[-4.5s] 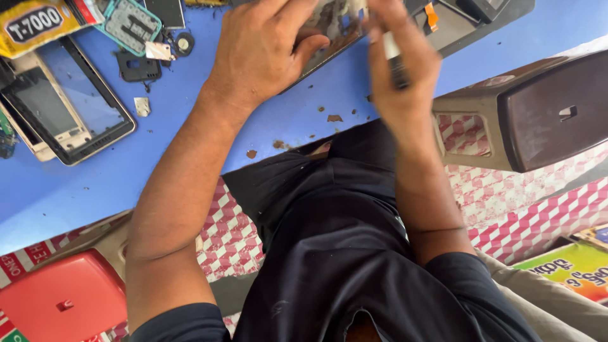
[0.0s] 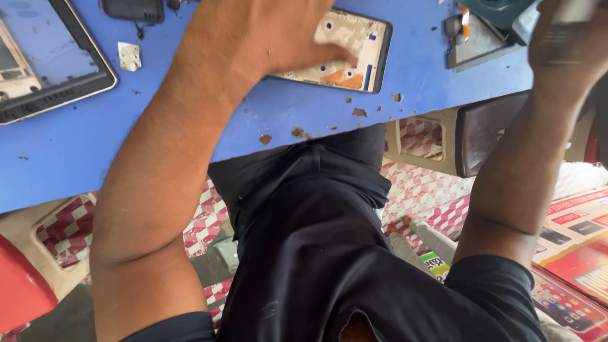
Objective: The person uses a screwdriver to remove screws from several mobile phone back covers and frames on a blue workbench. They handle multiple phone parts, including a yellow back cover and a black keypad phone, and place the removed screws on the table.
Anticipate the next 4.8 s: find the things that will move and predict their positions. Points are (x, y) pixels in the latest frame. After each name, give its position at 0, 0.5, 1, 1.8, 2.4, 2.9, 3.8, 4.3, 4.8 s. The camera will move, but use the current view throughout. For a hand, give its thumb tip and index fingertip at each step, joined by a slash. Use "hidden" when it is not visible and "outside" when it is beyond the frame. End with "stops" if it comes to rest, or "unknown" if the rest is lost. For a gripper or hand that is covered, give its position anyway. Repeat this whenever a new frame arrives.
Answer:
black and white screwdriver: (573, 14) (529, 25) (473, 38) (403, 86) (413, 67) (376, 114) (383, 97) (385, 89) (383, 85)
dark dotted phone back cover: hidden hidden (388, 21) (358, 9) (317, 50) (324, 52) stops
right hand: (538, 12)/outside outside (438, 10)/(441, 0) (375, 41)/(388, 45) (373, 41)/(402, 16) (365, 92)/(372, 71) (369, 75)/(372, 55) (370, 60)/(377, 38) (370, 58)/(376, 33)

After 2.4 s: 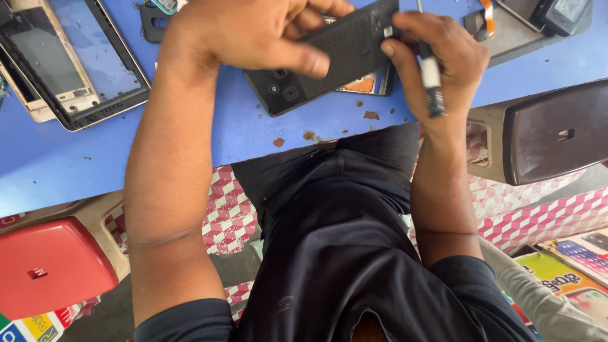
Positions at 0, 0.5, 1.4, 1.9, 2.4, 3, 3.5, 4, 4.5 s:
black and white screwdriver: (429, 68) (391, 117) (398, 100) (398, 92) (395, 88) (398, 98) (381, 99) (371, 105) (390, 87)
dark dotted phone back cover: (328, 57) (342, 58) (339, 57) (341, 56) (343, 55) (343, 55) (345, 52) (339, 54) (332, 53)
left hand: (333, 57)/(363, 6) (336, 47)/(333, 27) (337, 44)/(339, 26) (339, 42)/(356, 1) (338, 43)/(351, 6) (347, 39)/outside (341, 39)/(339, 15) (342, 41)/outside (331, 44)/outside
right hand: (388, 44)/(415, 17) (380, 95)/(385, 74) (384, 78)/(384, 59) (383, 63)/(386, 42) (382, 61)/(385, 37) (393, 62)/(393, 40) (373, 69)/(372, 48) (369, 74)/(368, 51) (366, 72)/(374, 43)

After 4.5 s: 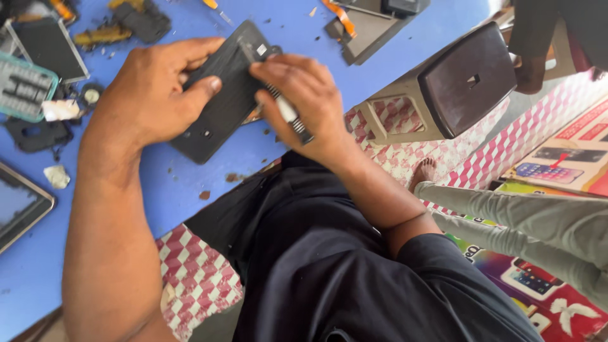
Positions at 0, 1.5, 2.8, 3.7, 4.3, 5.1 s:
black and white screwdriver: (284, 106) (339, 80) (333, 71) (293, 114) (283, 119) (299, 94)
dark dotted phone back cover: (224, 93) (260, 57) (246, 55) (251, 56) (249, 57) (238, 62)
left hand: (218, 86)/(223, 40) (244, 69)/(260, 26) (304, 100)/(310, 85) (253, 87)/(240, 41) (244, 83)/(235, 35) (240, 78)/(227, 31)
right hand: (258, 100)/(251, 75) (299, 64)/(312, 48) (296, 60)/(305, 52) (275, 93)/(266, 70) (266, 98)/(255, 71) (273, 83)/(270, 61)

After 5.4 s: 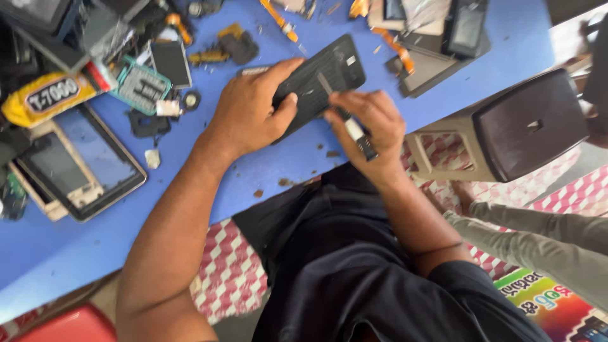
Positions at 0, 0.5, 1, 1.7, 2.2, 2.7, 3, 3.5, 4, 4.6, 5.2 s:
black and white screwdriver: (352, 126) (331, 127) (343, 125) (359, 128) (370, 124) (366, 119) (375, 97) (330, 78) (327, 93) (316, 94) (327, 101)
dark dotted phone back cover: (313, 85) (315, 89) (314, 87) (314, 85) (312, 88) (313, 88) (311, 91) (334, 108) stops
left hand: (296, 101)/(302, 62) (297, 100)/(304, 62) (296, 100)/(304, 59) (297, 98)/(303, 53) (296, 99)/(300, 55) (292, 96)/(298, 56) (292, 95)/(301, 52) (436, 159)/(450, 126) (487, 206)/(491, 188) (484, 173)/(480, 183) (487, 173)/(485, 181)
right hand: (324, 115)/(331, 95) (329, 117)/(330, 91) (329, 121)/(325, 99) (345, 121)/(341, 98) (354, 118)/(351, 96) (351, 109)/(347, 87) (353, 96)/(353, 73) (318, 110)/(323, 90) (314, 108)/(319, 91) (308, 121)/(310, 96) (299, 117)/(309, 89)

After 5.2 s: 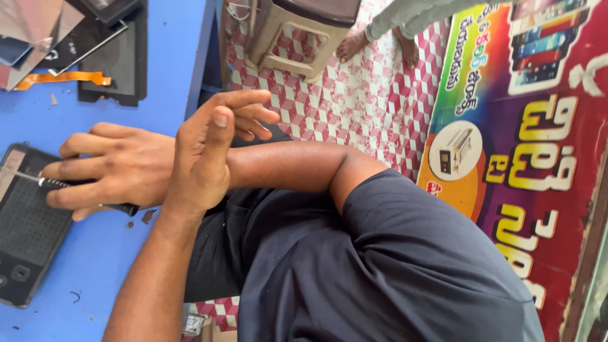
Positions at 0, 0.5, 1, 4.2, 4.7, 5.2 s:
black and white screwdriver: (71, 184) (35, 199) outside hidden hidden outside
dark dotted phone back cover: (29, 226) (3, 222) outside (64, 170) (50, 188) (25, 221)

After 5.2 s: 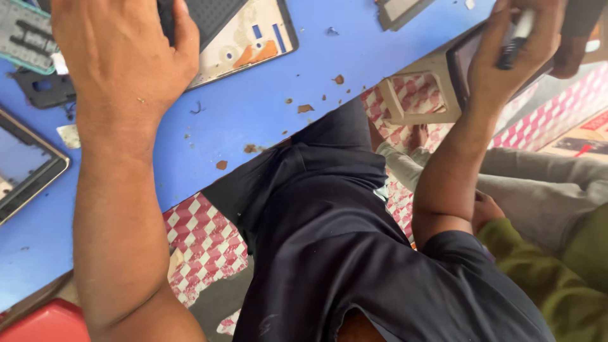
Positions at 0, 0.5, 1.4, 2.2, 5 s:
black and white screwdriver: (521, 28) (466, 70) (335, 21) (345, 14) outside
dark dotted phone back cover: (204, 14) outside stops
left hand: (161, 26)/(146, 2) (322, 60)/(313, 5) (576, 94)/(575, 65) (309, 53)/(305, 6) outside
right hand: (499, 1)/outside (441, 47)/(447, 38) (323, 10)/(316, 1) (339, 6)/outside outside

